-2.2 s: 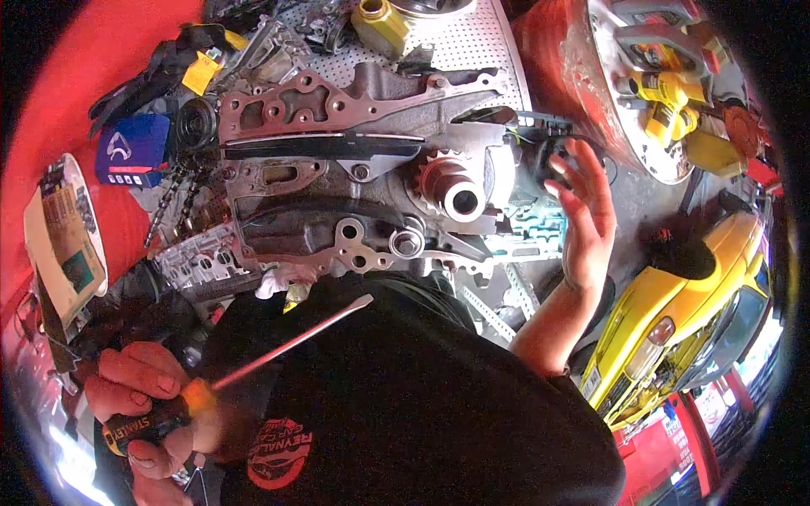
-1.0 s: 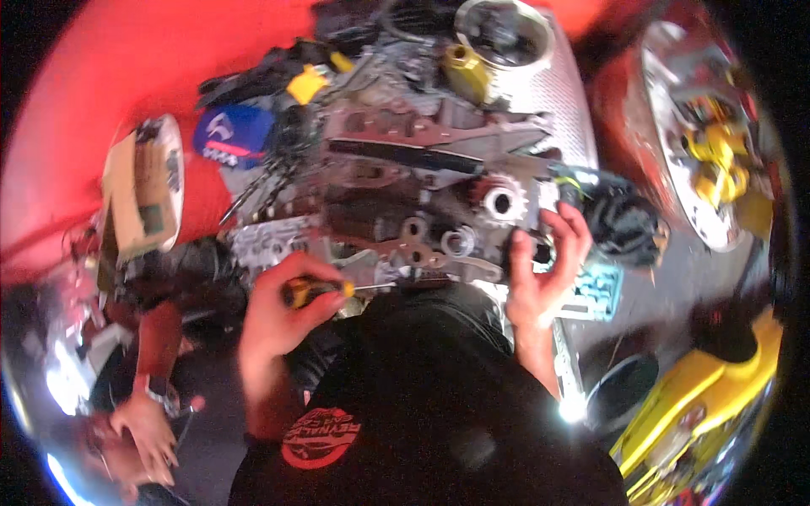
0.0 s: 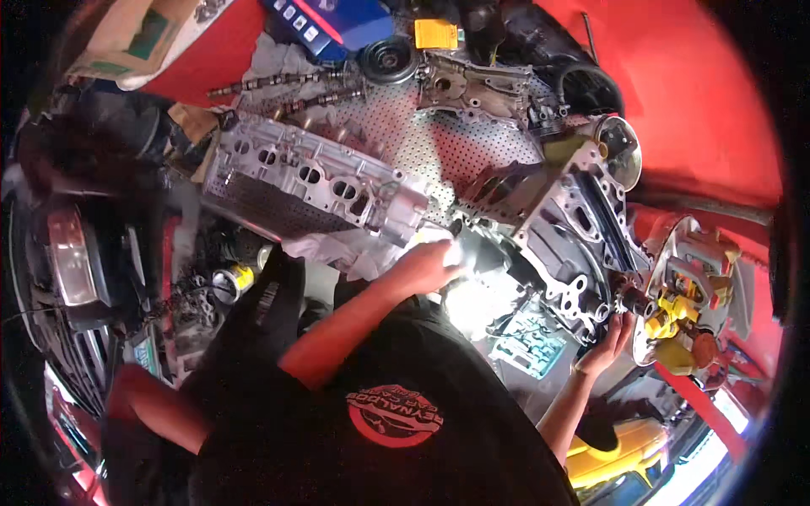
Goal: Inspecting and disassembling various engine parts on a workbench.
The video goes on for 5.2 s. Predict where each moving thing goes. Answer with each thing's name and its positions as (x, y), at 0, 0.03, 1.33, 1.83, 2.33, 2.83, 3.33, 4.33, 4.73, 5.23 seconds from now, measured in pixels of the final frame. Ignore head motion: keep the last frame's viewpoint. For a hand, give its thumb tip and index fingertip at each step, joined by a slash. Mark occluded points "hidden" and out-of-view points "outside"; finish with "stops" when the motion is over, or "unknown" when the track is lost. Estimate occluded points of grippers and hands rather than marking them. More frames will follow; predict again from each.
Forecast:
left hand: (448, 274)/(439, 249) (462, 268)/(453, 237) (583, 171)/(581, 124) (608, 170)/(598, 165) (612, 178)/(598, 171) (612, 177)/(601, 171) (598, 149)/(586, 154) (585, 127)/(576, 138) (586, 135)/(580, 143) (604, 154)/(600, 160)
right hand: (616, 319)/(626, 308) (619, 320)/(627, 309) (606, 309)/(612, 295) (624, 326)/(620, 313) (620, 331)/(611, 324) (610, 336)/(601, 330) (593, 319)/(600, 307) (572, 336)/(602, 316) (570, 334)/(599, 313) (586, 338)/(609, 319)

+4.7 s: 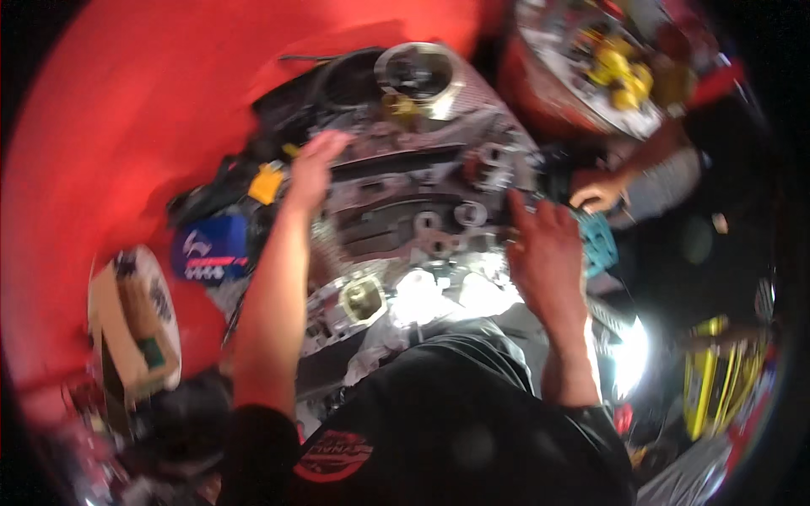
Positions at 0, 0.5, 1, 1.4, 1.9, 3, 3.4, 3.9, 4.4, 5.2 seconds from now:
left hand: (340, 137)/(354, 140) (368, 120)/(380, 121) (317, 179)/(331, 182) (456, 333)/(452, 310) (347, 126)/(347, 103) (371, 136)/(372, 121) (353, 157)/(346, 140) (379, 294)/(368, 261) (360, 290)/(353, 271) (374, 331)/(355, 303)
right hand: (519, 240)/(519, 194) (544, 220)/(542, 179) (578, 173)/(585, 162) (578, 173)/(588, 162) (598, 166)/(591, 161) (606, 158)/(586, 146) (602, 153)/(590, 146) (566, 261)/(568, 251) (492, 369)/(494, 368) (512, 371)/(511, 370)

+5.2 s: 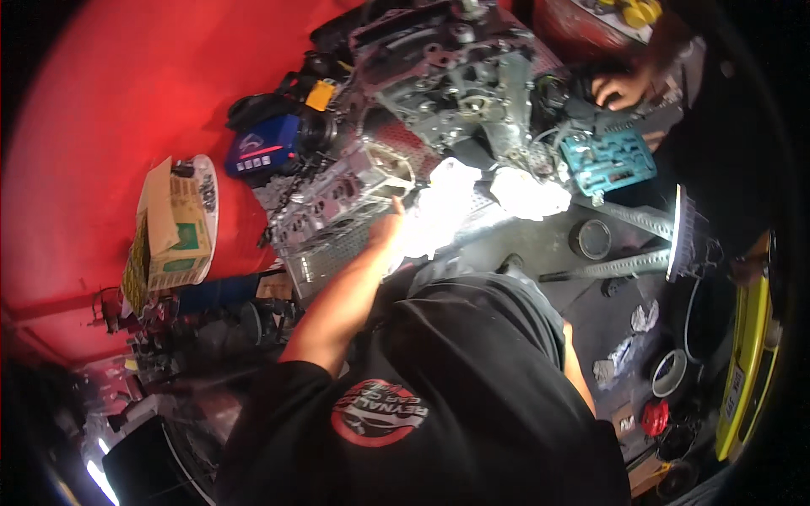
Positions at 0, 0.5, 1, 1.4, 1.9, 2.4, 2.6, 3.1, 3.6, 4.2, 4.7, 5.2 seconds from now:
left hand: (405, 226)/(390, 196) (387, 205)/(375, 191) (349, 155)/(348, 165) (368, 121)/(365, 136) (379, 130)/(388, 127) (358, 146)/(357, 141) (339, 172)/(333, 157) (355, 238)/(348, 223) (375, 308)/(366, 300) (382, 295)/(370, 289) (383, 296)/(373, 294) (403, 298)/(396, 294)
right hand: (551, 316)/(551, 318) (548, 304)/(544, 305) (555, 329)/(553, 331) (535, 324)/(533, 324) (527, 343)/(528, 342) (558, 234)/(559, 231) (523, 115)/(531, 104) (496, 39)/(499, 24) (509, 52)/(506, 33) (505, 50)/(502, 33) (504, 37)/(499, 25) (505, 41)/(502, 36)

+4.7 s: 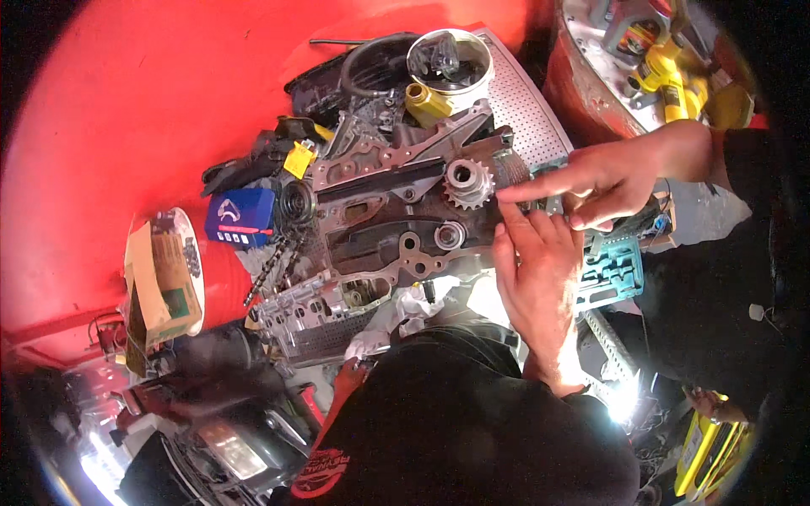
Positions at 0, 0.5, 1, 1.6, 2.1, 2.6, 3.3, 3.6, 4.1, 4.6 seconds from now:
left hand: (362, 365)/(353, 358) (380, 371)/(374, 364) (326, 223)/(331, 210) (322, 228)/(335, 221) (313, 230)/(332, 217) (316, 228)/(334, 219) (398, 218)/(368, 175) (315, 207)/(291, 191) (258, 258)/(244, 241) (329, 262)/(330, 254)
right hand: (505, 229)/(505, 200) (507, 220)/(506, 197) (501, 234)/(511, 211) (495, 230)/(504, 203) (496, 230)/(505, 203) (493, 226)/(501, 193) (504, 202)/(514, 165) (513, 199)/(522, 163) (505, 205)/(513, 167) (488, 223)/(501, 187)

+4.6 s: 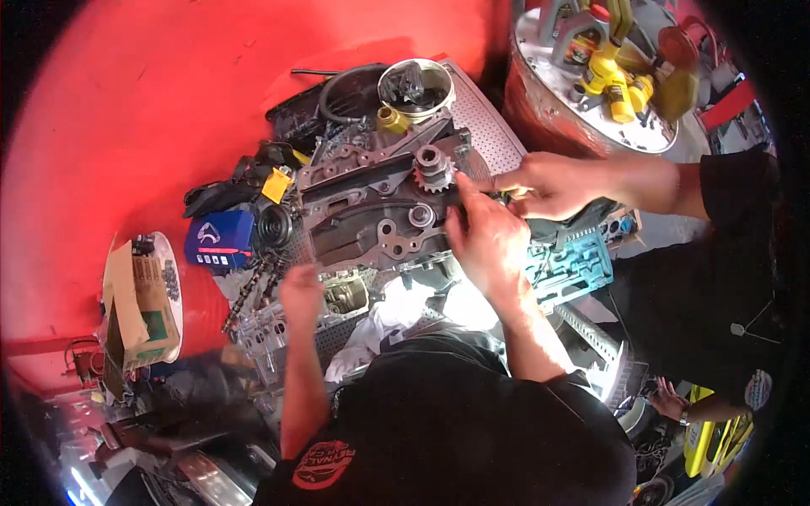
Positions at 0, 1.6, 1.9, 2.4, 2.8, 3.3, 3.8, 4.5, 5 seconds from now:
left hand: (308, 276)/(308, 269) (376, 355)/(379, 347) (366, 358)/(366, 356) (365, 360)/(363, 356) (351, 362)/(351, 360) (340, 348)/(341, 328) (395, 264)/(354, 228) (420, 256)/(370, 225) (415, 263)/(363, 222)
right hand: (455, 210)/(463, 176) (449, 195)/(471, 188) (481, 185)/(495, 179) (324, 278)/(307, 247) (362, 255)/(367, 231) (434, 295)/(454, 272) (546, 184)/(560, 177) stops

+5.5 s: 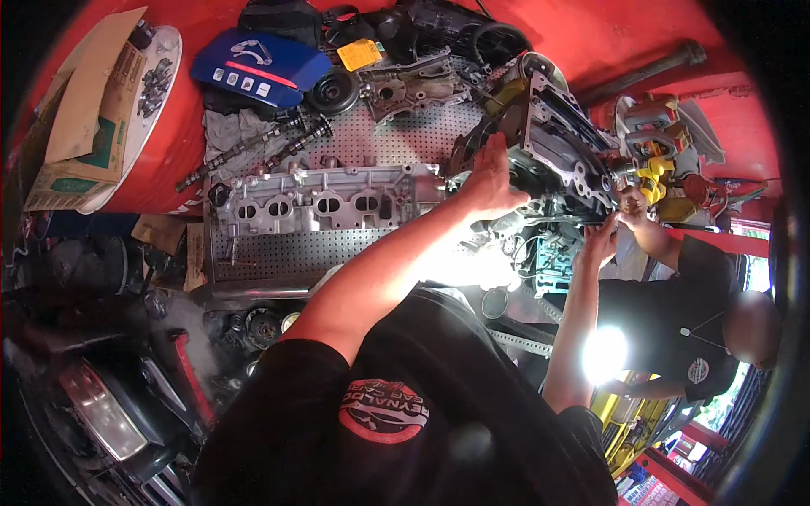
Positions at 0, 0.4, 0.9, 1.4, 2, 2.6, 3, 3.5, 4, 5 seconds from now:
left hand: (525, 196)/(492, 135) (525, 196)/(493, 134) (520, 151)/(504, 93) (543, 98)/(522, 69) (537, 122)/(520, 88) (423, 167)/(416, 160) (389, 162)/(383, 170) (391, 142)/(387, 143) (408, 144)/(407, 146) (442, 164)/(418, 161)
right hand: (615, 213)/(606, 216) (615, 213)/(608, 214) (627, 214)/(618, 194) (624, 216)/(612, 200) (641, 213)/(641, 189) (442, 332)/(438, 332) (410, 364)/(402, 361) (544, 413)/(541, 394) (501, 425)/(495, 412) (461, 174)/(445, 178)

